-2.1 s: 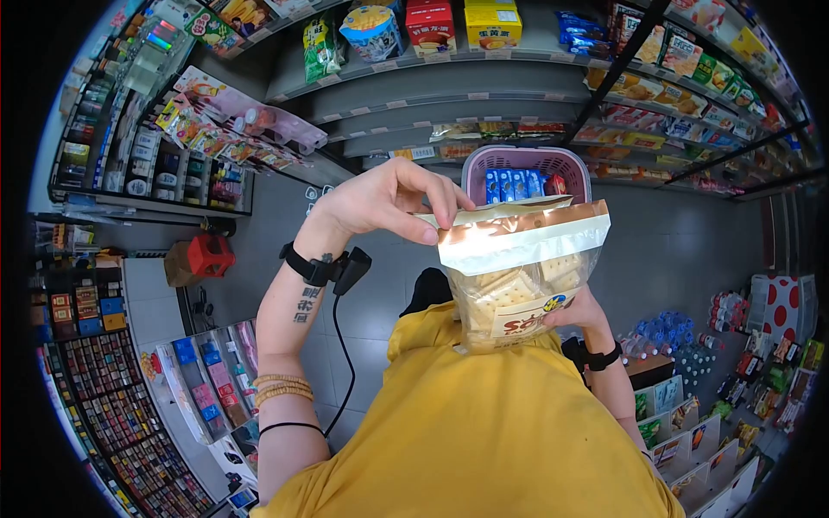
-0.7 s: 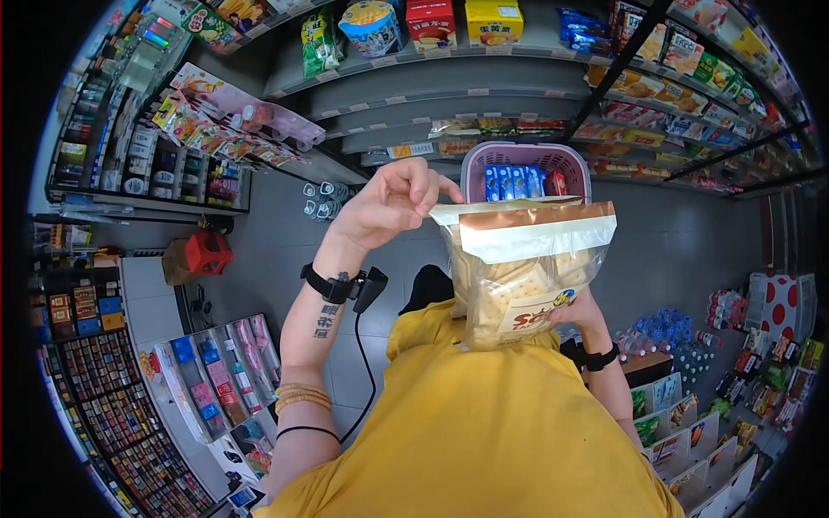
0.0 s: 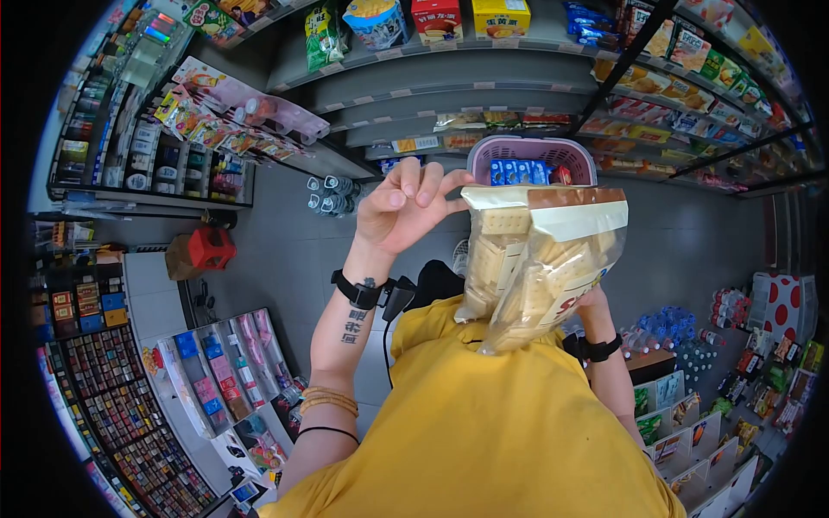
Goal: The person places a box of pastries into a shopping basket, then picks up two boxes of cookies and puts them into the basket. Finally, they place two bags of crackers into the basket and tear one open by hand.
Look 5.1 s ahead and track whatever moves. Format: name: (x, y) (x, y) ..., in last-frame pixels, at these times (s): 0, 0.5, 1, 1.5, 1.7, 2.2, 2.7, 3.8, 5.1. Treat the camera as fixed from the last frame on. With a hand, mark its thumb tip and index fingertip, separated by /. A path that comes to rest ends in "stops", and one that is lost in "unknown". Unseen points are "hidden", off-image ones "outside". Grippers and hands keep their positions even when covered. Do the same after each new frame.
pair of soda cracker bags: (544, 265) (596, 250) (583, 240) (535, 194) (523, 183) stops
single soda cracker bag: (460, 120) (460, 120) (460, 120) (460, 120) (460, 120) (460, 120) (460, 120) (451, 130) (602, 225)
left hand: (401, 199)/(402, 200) (407, 212)/(394, 203) (390, 241)/(387, 241) (379, 327)/(382, 331) (374, 332)/(376, 335) (385, 284)/(380, 285) (436, 150)/(432, 149) (441, 127)/(439, 131) (523, 212)/(549, 194)
right hand: (576, 299)/(559, 248) (633, 290)/(608, 249) (617, 259)/(600, 248) (552, 192)/(545, 193) (535, 177)/(532, 180) (534, 175)/(531, 178) (529, 184)/(544, 181) (520, 273)/(527, 263) (641, 172)/(634, 183)

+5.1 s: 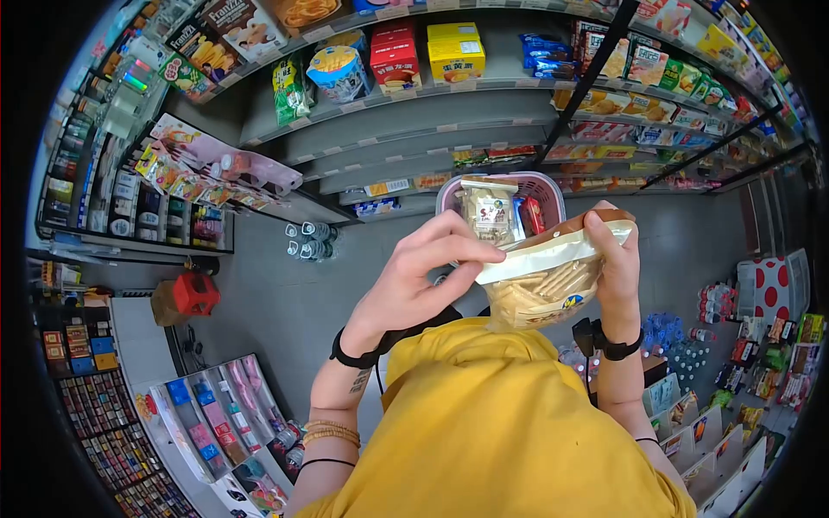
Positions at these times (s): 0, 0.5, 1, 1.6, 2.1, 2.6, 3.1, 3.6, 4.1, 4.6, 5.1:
single soda cracker bag: (549, 276) (552, 284) (532, 292) (515, 306) (517, 312) (519, 313) (519, 310) (521, 308) (528, 309) (525, 295) (519, 304)
left hand: (475, 271)/(496, 254) (470, 277)/(485, 283) (446, 287)/(458, 299) (432, 298)/(446, 305) (429, 313)/(444, 314) (433, 317)/(448, 314) (439, 319)/(445, 314) (435, 310)/(447, 308) (421, 315)/(417, 301) (465, 297)/(449, 286) (478, 312)/(460, 302)
right hand: (591, 215)/(585, 226) (592, 224)/(590, 234) (572, 232)/(572, 242) (561, 249)/(560, 256) (562, 257)/(560, 264) (564, 256)/(560, 262) (564, 254)/(561, 261) (563, 251)/(560, 258) (573, 252)/(572, 265) (577, 252)/(575, 236) (478, 318)/(491, 300)

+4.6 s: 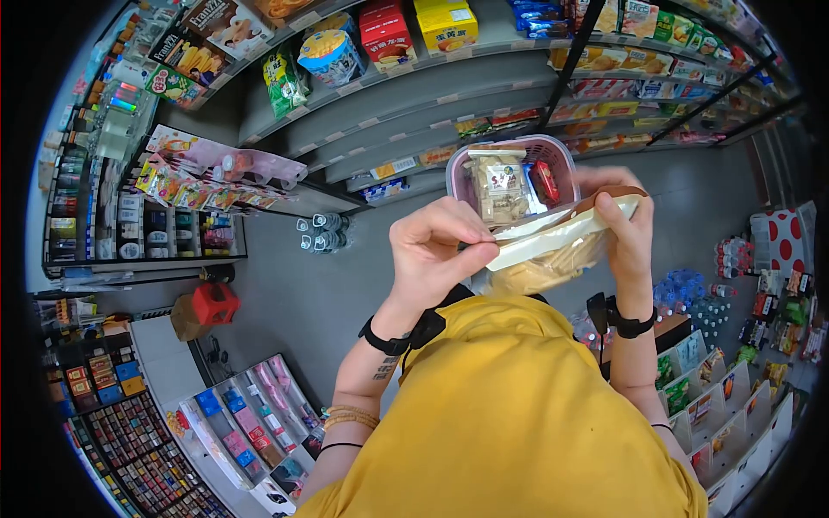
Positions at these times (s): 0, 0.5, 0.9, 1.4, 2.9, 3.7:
single soda cracker bag: (554, 247) (552, 254) (539, 283) (533, 282) (543, 278) (543, 279)
left hand: (494, 254)/(476, 243) (510, 268)/(490, 259) (440, 296)/(444, 279) (464, 311)/(457, 295) (477, 322)/(469, 303) (470, 316)/(467, 299)
right hand: (601, 199)/(596, 184) (511, 273)/(522, 253) (499, 303)/(506, 302) (492, 303)/(491, 306) (506, 292)/(498, 289) (504, 298)/(503, 296)

